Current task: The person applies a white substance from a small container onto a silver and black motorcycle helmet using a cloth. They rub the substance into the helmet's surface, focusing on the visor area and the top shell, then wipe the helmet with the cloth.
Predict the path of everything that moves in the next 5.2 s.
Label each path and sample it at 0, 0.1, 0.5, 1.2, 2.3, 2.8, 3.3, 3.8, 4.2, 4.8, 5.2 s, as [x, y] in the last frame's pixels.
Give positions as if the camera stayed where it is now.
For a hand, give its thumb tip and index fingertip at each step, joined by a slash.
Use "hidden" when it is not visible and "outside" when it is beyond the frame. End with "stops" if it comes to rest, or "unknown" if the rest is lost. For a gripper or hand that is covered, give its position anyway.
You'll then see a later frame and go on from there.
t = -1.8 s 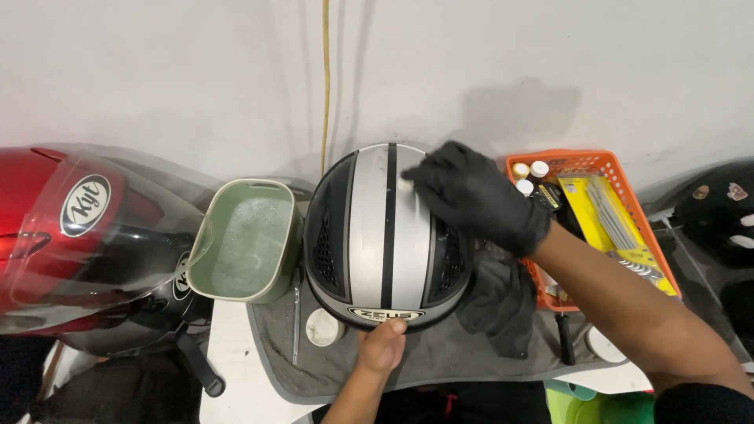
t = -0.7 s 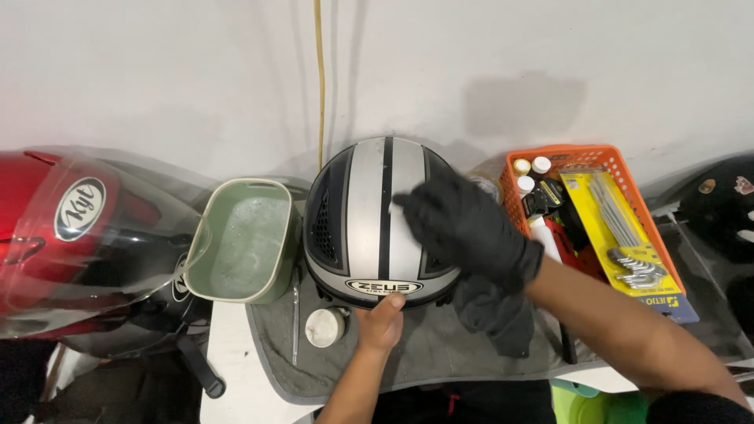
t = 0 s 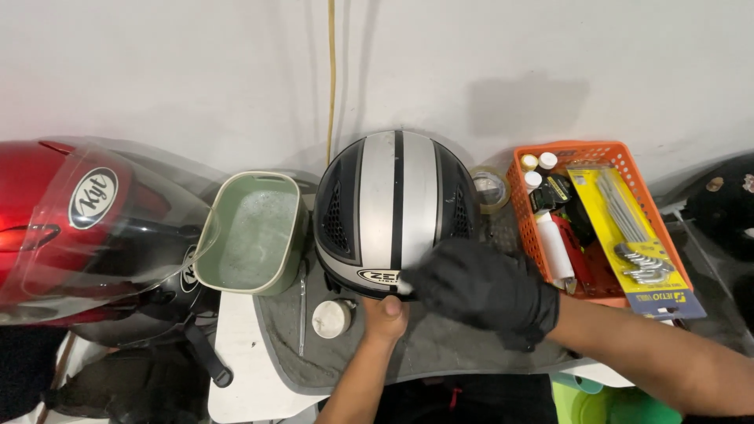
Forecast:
small white paste jar: [331, 318] [331, 318] [331, 318] [331, 318] [331, 318] [328, 317] [388, 342] [419, 336] [424, 332] [409, 327] [339, 325]
small white cloth wad: [404, 285] [403, 286] [400, 291] [441, 274] [499, 292] [508, 306] [468, 358] [437, 361] [428, 355] [442, 360] [501, 295]
left hand: [404, 297]/[391, 242] [399, 298]/[389, 237] [394, 298]/[386, 244] [396, 297]/[386, 239] [335, 342]/[301, 322] [348, 330]/[314, 306] [407, 357]/[368, 328] [433, 350]/[399, 326] [424, 333]/[413, 315] [415, 340]/[392, 310] [341, 342]/[313, 316]
right hand: [414, 308]/[417, 284] [419, 307]/[424, 289] [413, 324]/[419, 307] [439, 288]/[441, 262] [502, 294]/[504, 283] [507, 305]/[506, 284] [463, 362]/[462, 346] [436, 373]/[439, 352] [438, 362]/[433, 342] [440, 362]/[439, 360] [495, 298]/[498, 280]

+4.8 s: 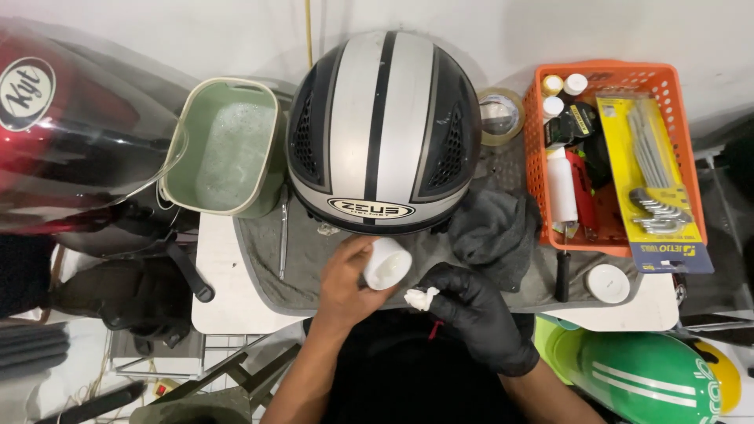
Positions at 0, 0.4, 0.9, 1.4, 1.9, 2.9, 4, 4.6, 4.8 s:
small white paste jar: [386, 264] [309, 257] [322, 259] stops
small white cloth wad: [421, 298] [494, 237] [468, 214] [441, 218] [445, 207] [431, 220] [443, 212] [448, 212] [474, 189]
left hand: [399, 275]/[376, 243] [324, 271]/[295, 244] [315, 272]/[274, 237] [329, 172]/[328, 113] [329, 174]/[326, 117] stops
right hand: [418, 300]/[417, 298] [486, 239]/[494, 220] [474, 221]/[470, 206] [433, 221]/[443, 205] [440, 202]/[452, 188] [418, 217]/[437, 210] [438, 205]/[459, 206] [446, 213]/[455, 229] [457, 194]/[467, 200]

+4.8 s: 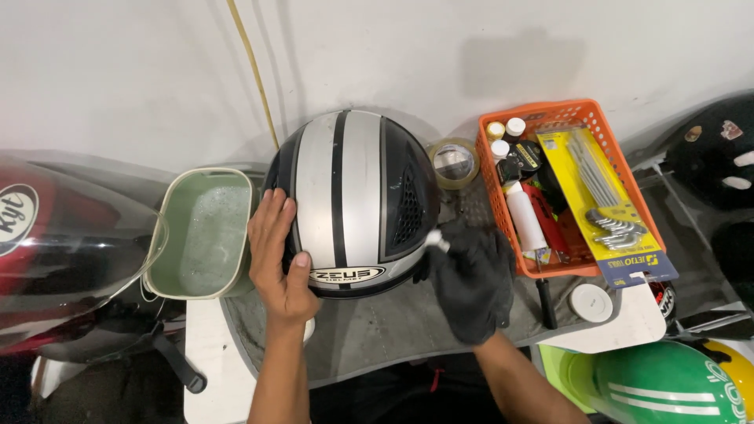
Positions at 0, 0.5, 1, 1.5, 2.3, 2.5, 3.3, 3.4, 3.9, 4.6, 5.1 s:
small white cloth wad: [437, 240] [431, 250] [438, 235] [410, 267] [412, 260] [420, 255] [432, 248] [428, 253] [436, 244] [448, 211] [440, 219]
right hand: [423, 247]/[432, 251] [417, 243]/[431, 245] [410, 264]/[425, 279] [427, 257]/[424, 271] [407, 255]/[422, 258] [416, 244]/[430, 257] [427, 240]/[435, 247] [411, 262]/[422, 265] [410, 263]/[428, 279] [449, 213]/[452, 215] [442, 217]/[448, 236]

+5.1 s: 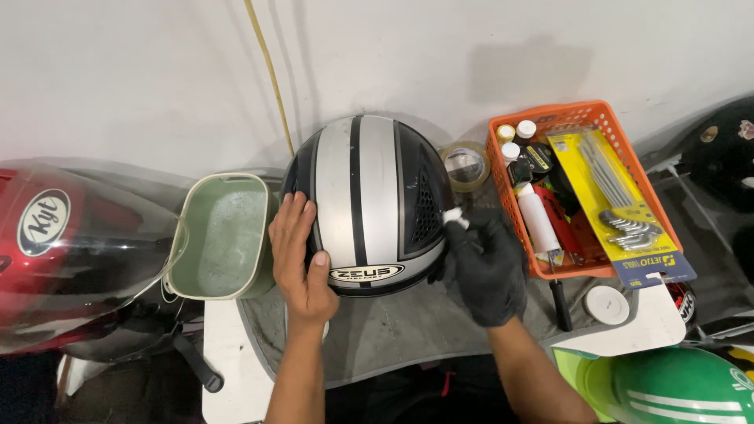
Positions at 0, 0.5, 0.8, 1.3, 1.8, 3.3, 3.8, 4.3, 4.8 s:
small white cloth wad: [455, 217] [403, 225] [411, 229] [402, 249] [398, 299] [429, 265] [409, 273] [434, 247] [439, 257]
right hand: [456, 215]/[462, 234] [402, 225]/[408, 223] [406, 230]/[412, 227] [402, 259]/[401, 242] [396, 303]/[395, 286] [445, 256]/[440, 247] [424, 294]/[410, 280] [435, 247]/[436, 231] [440, 256]/[444, 245]

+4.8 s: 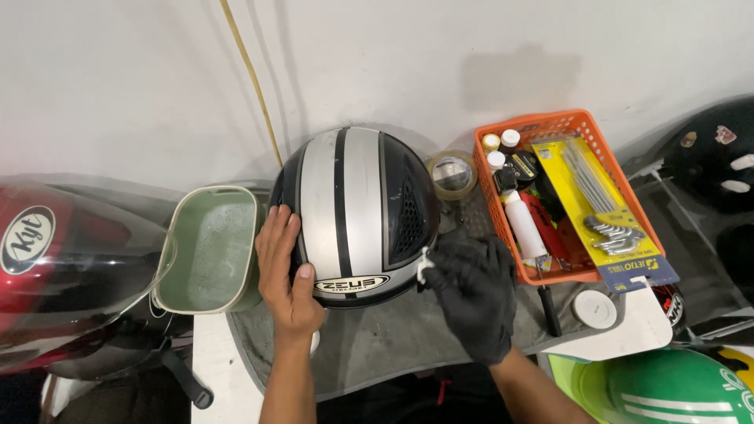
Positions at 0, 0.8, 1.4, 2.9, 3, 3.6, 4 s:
small white cloth wad: [423, 266] [384, 289] [387, 281] [418, 266] [384, 293] [460, 196] [441, 162]
left hand: [302, 264]/[293, 220] [300, 265]/[293, 219] [300, 263]/[292, 219] [300, 264]/[291, 219] [301, 268]/[294, 221] [286, 265]/[253, 226] [272, 328]/[308, 306]
right hand: [424, 266]/[428, 254] [387, 293]/[390, 283] [389, 277]/[393, 268] [402, 273]/[410, 263] [386, 295]/[392, 284] [463, 190]/[463, 188] [441, 156]/[440, 153]

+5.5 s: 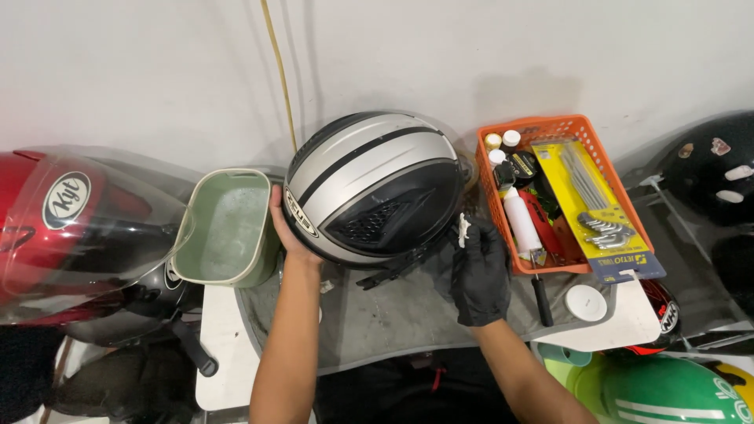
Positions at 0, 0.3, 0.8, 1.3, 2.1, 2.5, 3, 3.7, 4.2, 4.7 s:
small white paste jar: [318, 314] [318, 314] [300, 314] [330, 310] [381, 296] [382, 299] [386, 296] [385, 293] [349, 311] [328, 301]
small white cloth wad: [463, 228] [476, 236] [468, 285] [446, 288] [391, 319] [388, 321] [390, 322] [390, 323] [454, 286] [441, 230]
left hand: [273, 190]/[312, 167] [265, 254]/[293, 231] [326, 323]/[282, 295] [354, 323]/[325, 292] [392, 301]/[379, 279] [378, 301]/[378, 280] [384, 296]/[383, 276] [399, 301]/[383, 278] [368, 324]/[344, 291] [346, 332]/[296, 277]
right hand: [480, 230]/[472, 223] [488, 230]/[482, 226] [475, 279]/[484, 254] [451, 289]/[448, 275] [404, 330]/[391, 308] [398, 329]/[389, 311] [403, 327]/[385, 312] [414, 350]/[393, 310] [466, 290]/[456, 281] [446, 239]/[443, 221]

